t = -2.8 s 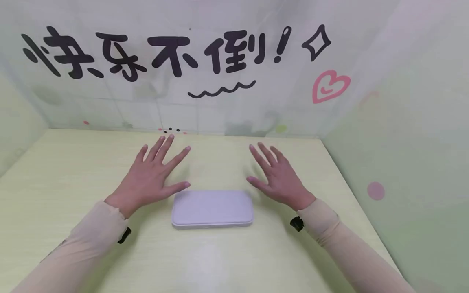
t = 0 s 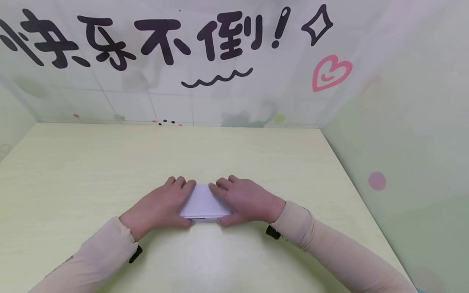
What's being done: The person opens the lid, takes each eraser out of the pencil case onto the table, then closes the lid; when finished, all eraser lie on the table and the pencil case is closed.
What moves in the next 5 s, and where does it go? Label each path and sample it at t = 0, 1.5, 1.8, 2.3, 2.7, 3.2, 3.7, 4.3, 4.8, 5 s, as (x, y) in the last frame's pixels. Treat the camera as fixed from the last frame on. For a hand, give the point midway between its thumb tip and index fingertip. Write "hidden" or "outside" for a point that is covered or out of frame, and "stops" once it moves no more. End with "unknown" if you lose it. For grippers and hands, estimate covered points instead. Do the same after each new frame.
lavender pencil case: (205, 203) (210, 202) (209, 201) (209, 194) (210, 188) stops
left hand: (192, 206) (178, 199) (176, 196) (173, 199) (176, 199) stops
right hand: (215, 204) (233, 194) (237, 192) (243, 170) (246, 157) (243, 159) (242, 165) (242, 162) (235, 164) (220, 182)

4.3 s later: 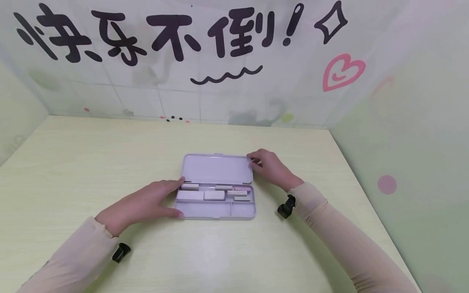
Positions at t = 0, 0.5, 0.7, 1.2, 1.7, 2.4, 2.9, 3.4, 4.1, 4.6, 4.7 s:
gray eraser: (224, 186) (224, 186) (224, 186) (222, 187) (220, 188) (223, 186) (224, 185) (240, 161) (260, 144) stops
right hand: (249, 161) (242, 162) (227, 180) (220, 194) (223, 193) (222, 192) (226, 186) (243, 162) (264, 144) stops

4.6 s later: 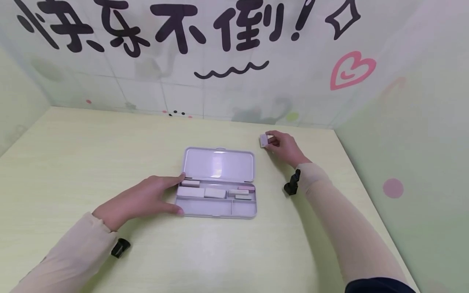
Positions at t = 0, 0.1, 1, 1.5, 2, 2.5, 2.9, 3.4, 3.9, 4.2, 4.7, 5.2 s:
right hand: (267, 140) (267, 140) (268, 141) (267, 142) (268, 142) (272, 142) (260, 154) (239, 189) (236, 196) (236, 196) (237, 194) (239, 188)

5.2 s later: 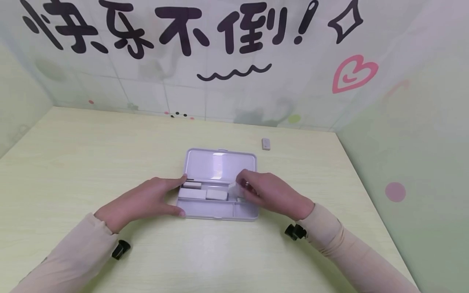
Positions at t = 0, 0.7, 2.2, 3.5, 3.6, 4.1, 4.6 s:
white eraser: (236, 190) (240, 187) (282, 145) stops
right hand: (241, 189) (241, 188) (284, 145) stops

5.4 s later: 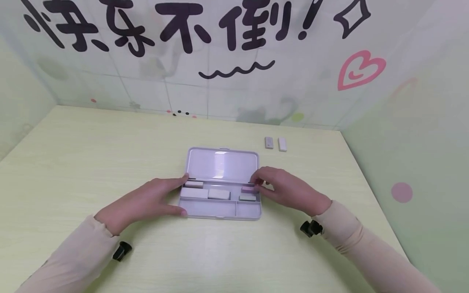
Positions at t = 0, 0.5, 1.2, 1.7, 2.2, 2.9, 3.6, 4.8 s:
pink eraser: (249, 189) (249, 190) (250, 192) (248, 191) (249, 188) (293, 154) (298, 146) (296, 146)
right hand: (255, 190) (250, 196) (248, 197) (249, 197) (251, 192) (296, 155) (302, 145) (300, 145)

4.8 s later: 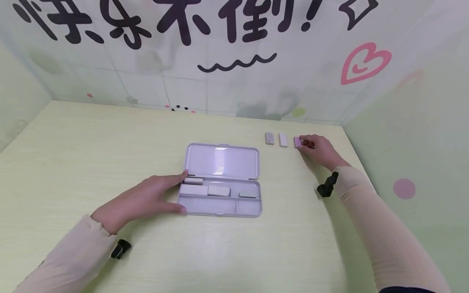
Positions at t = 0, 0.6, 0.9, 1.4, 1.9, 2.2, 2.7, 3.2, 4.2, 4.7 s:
pale green eraser: (248, 195) (248, 195) (248, 195) (248, 195) (247, 195) (246, 194) (248, 194) (248, 192) (249, 192) (267, 173)
right hand: (301, 142) (304, 141) (280, 156) (250, 194) (247, 198) (248, 197) (249, 197) (250, 195) (251, 192) (271, 176)

